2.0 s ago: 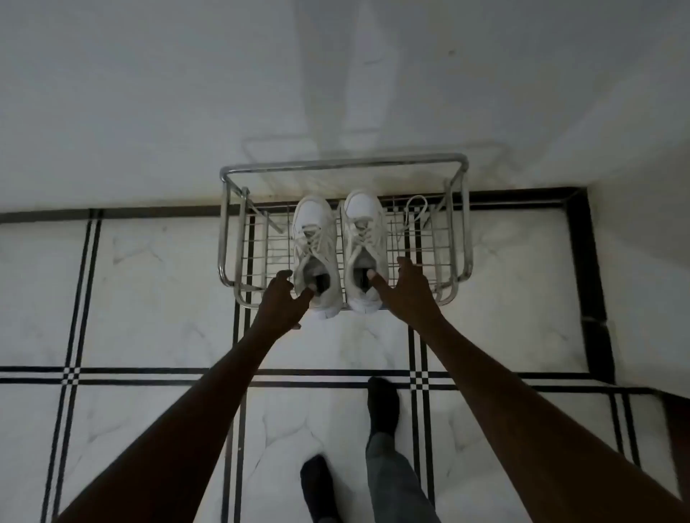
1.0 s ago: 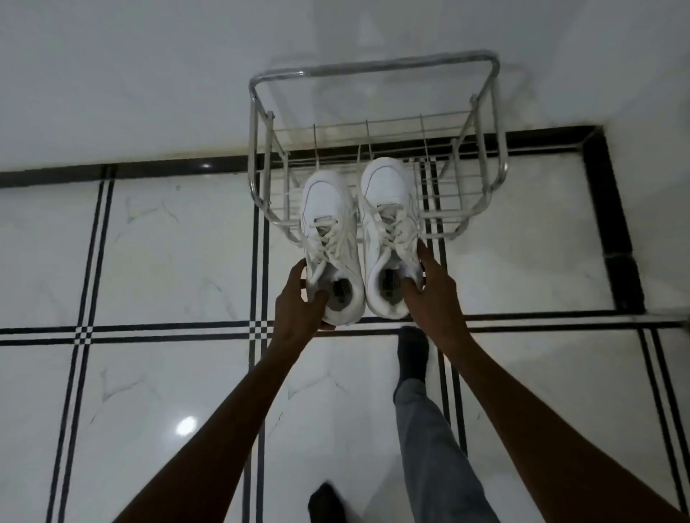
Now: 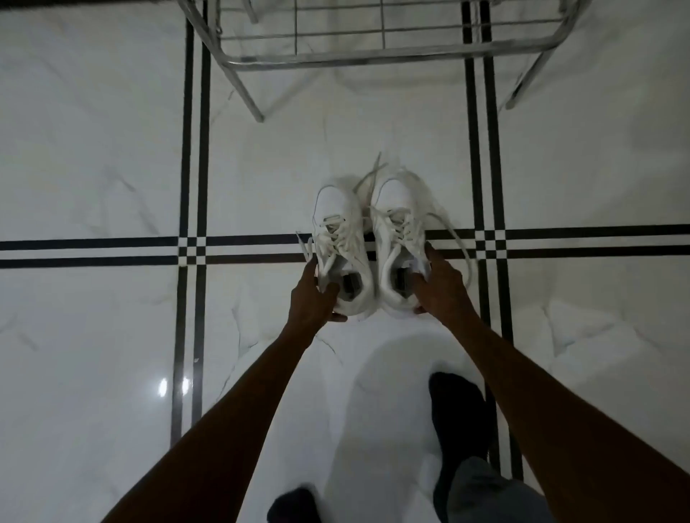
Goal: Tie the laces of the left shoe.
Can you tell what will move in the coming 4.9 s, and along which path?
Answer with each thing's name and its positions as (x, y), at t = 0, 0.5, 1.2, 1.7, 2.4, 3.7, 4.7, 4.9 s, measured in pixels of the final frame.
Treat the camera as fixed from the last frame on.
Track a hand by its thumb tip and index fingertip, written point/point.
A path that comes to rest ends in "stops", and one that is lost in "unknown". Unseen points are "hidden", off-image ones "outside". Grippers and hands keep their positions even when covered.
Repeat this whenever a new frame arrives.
white sneaker: (343, 250) (343, 248) (340, 262) (333, 280) (326, 287) (329, 275) (322, 294) (324, 286)
left hand: (333, 284)/(317, 254) (326, 254)/(324, 245) (314, 222)/(322, 219) (289, 222)/(304, 214) (283, 225)/(288, 209) (296, 260)/(295, 256) (284, 228)/(302, 248) (286, 235)/(307, 245)
right hand: (411, 271)/(422, 243) (364, 255)/(370, 261) (349, 225)/(343, 220) (326, 233)/(320, 226) (333, 220)/(327, 220) (346, 247)/(350, 245) (289, 244)/(312, 264) (322, 254)/(321, 245)

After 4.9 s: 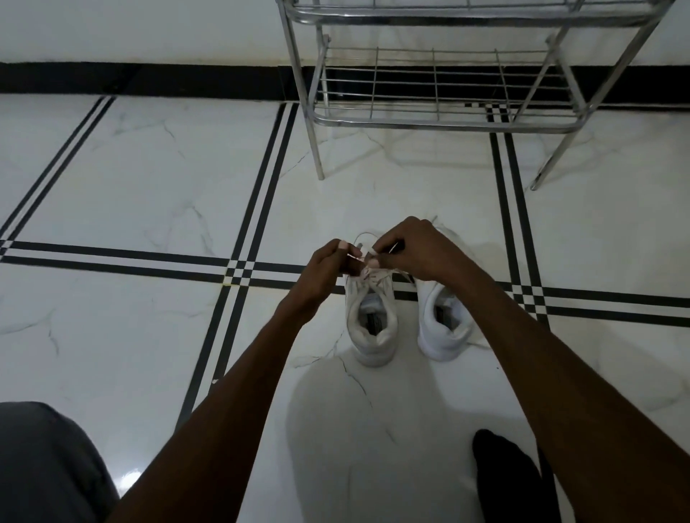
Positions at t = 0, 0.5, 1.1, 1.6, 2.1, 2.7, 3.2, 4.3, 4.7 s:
left hand: (343, 245)/(358, 262) (343, 233)/(359, 246) (345, 236)/(344, 246) (312, 269)/(294, 283) (348, 289)/(353, 287) (325, 301)/(333, 285) (336, 288)/(337, 286) (341, 235)/(353, 250) (350, 255)/(361, 244)
right hand: (374, 264)/(374, 258) (376, 252)/(381, 245) (374, 245)/(377, 250) (415, 270)/(434, 253) (399, 286)/(389, 286) (403, 284)/(398, 292) (393, 285)/(394, 290) (386, 239)/(374, 233) (372, 245)/(376, 244)

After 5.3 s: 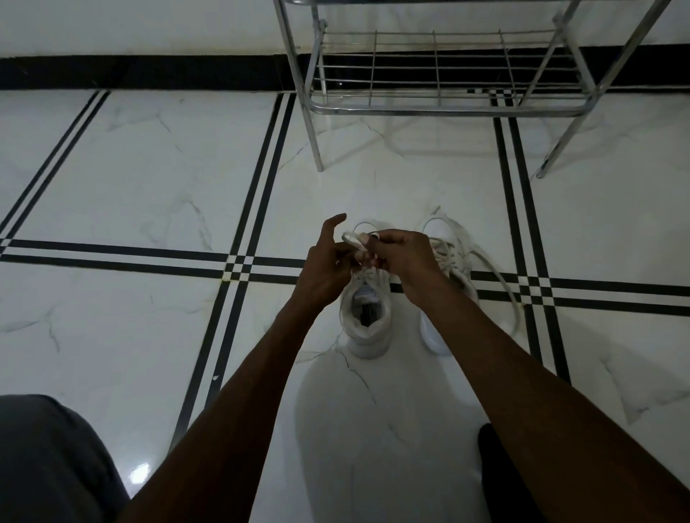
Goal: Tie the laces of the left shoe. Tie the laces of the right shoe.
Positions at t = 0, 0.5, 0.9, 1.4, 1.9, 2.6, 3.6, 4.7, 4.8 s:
white sneaker: (365, 291) (366, 290) (366, 291) (366, 288) (366, 290) (367, 289) (351, 289) (334, 279) (334, 279)
left hand: (355, 256)/(345, 218) (355, 251)/(347, 234) (355, 256)/(363, 243) (314, 282)/(324, 276) (316, 284)/(321, 278) (325, 282)/(338, 281) (330, 272)/(336, 277) (448, 267)/(445, 265) (439, 265)/(435, 265)
right hand: (364, 240)/(363, 243) (371, 257)/(366, 253) (366, 246)/(369, 242) (412, 269)/(422, 273) (426, 278)/(419, 266) (406, 279)/(400, 286) (360, 273)/(354, 285) (456, 262)/(452, 261) (441, 260)/(442, 264)

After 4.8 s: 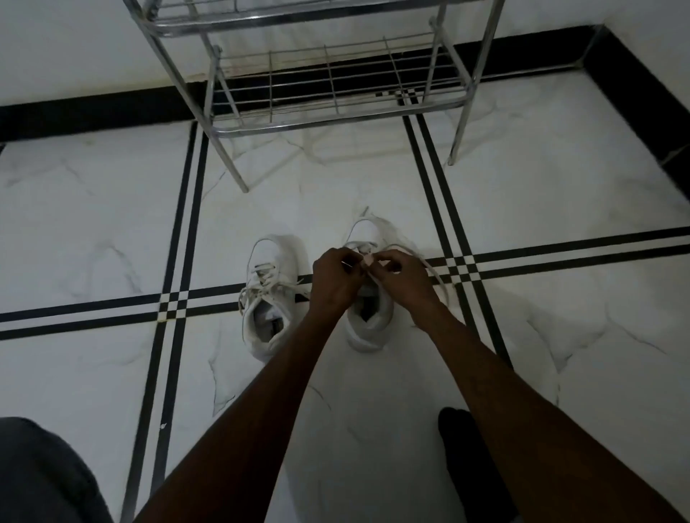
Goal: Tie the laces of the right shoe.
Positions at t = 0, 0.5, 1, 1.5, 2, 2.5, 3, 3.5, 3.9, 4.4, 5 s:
white sneaker: (369, 285) (357, 293) (359, 289) stops
left hand: (365, 263)/(362, 264) (343, 266)/(336, 272) (342, 263)/(339, 269) (340, 268)/(338, 271) (338, 242)/(347, 252) (330, 191)/(341, 193) (347, 223)/(371, 246) (347, 224)/(364, 250) (324, 223)/(332, 224) (264, 251)/(231, 252) (344, 281)/(346, 274)
right hand: (364, 258)/(368, 262) (358, 269)/(367, 268) (382, 262)/(383, 258) (377, 258)/(383, 256) (371, 235)/(374, 236) (332, 252)/(327, 254) (360, 250)/(358, 240) (360, 230)/(360, 223) (364, 243)/(364, 240) (407, 264)/(427, 278) (377, 268)/(376, 271)

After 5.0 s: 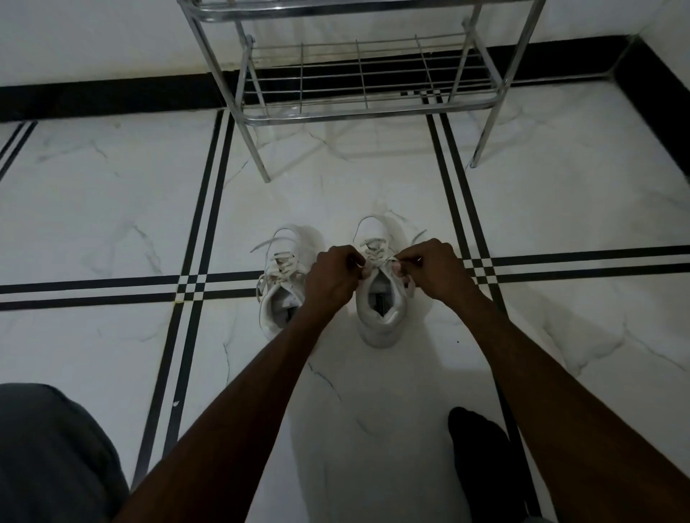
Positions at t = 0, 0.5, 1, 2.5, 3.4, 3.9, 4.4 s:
left hand: (362, 275)/(364, 268) (344, 276)/(349, 252) (354, 272)/(358, 269) (360, 220)/(371, 237) (376, 252)/(370, 216) (367, 254)/(361, 236) (375, 253)/(383, 239)
right hand: (397, 264)/(395, 267) (410, 271)/(402, 260) (404, 261)/(399, 264) (401, 222)/(386, 219) (377, 236)/(380, 239) (389, 254)/(383, 250) (384, 246)/(391, 241)

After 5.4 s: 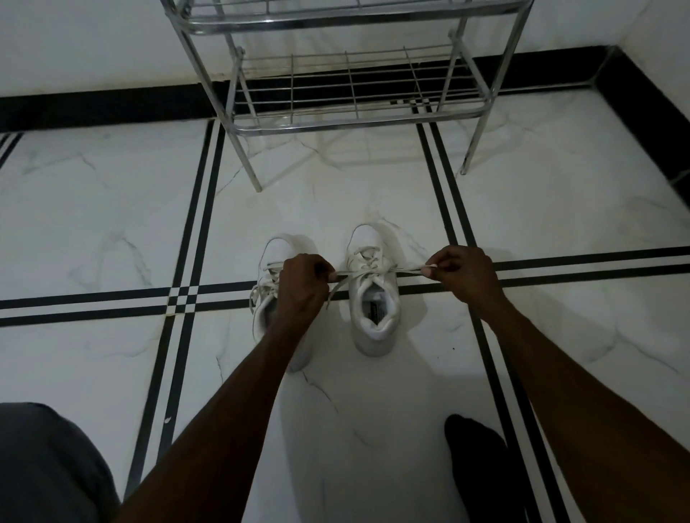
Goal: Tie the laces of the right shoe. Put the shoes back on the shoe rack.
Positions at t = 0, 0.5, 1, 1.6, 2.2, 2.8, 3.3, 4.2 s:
white sneaker: (275, 295) (275, 295) (275, 295) (275, 295) (275, 295) (285, 300) (293, 286) outside
white sneaker: (373, 290) (373, 289) (371, 290) (371, 290) (368, 290) (342, 289) (341, 279) outside
left hand: (327, 277)/(332, 274) (326, 284)/(330, 279) (354, 277)/(360, 264) (335, 290)/(345, 288) (325, 265)/(326, 255) (290, 307)/(265, 288) (284, 304)/(278, 298) outside
right hand: (423, 274)/(431, 269) (441, 273)/(444, 271) (398, 277)/(386, 259) (411, 282)/(397, 278) (378, 275)/(382, 272) (348, 302)/(353, 283) (347, 287)/(350, 268) outside

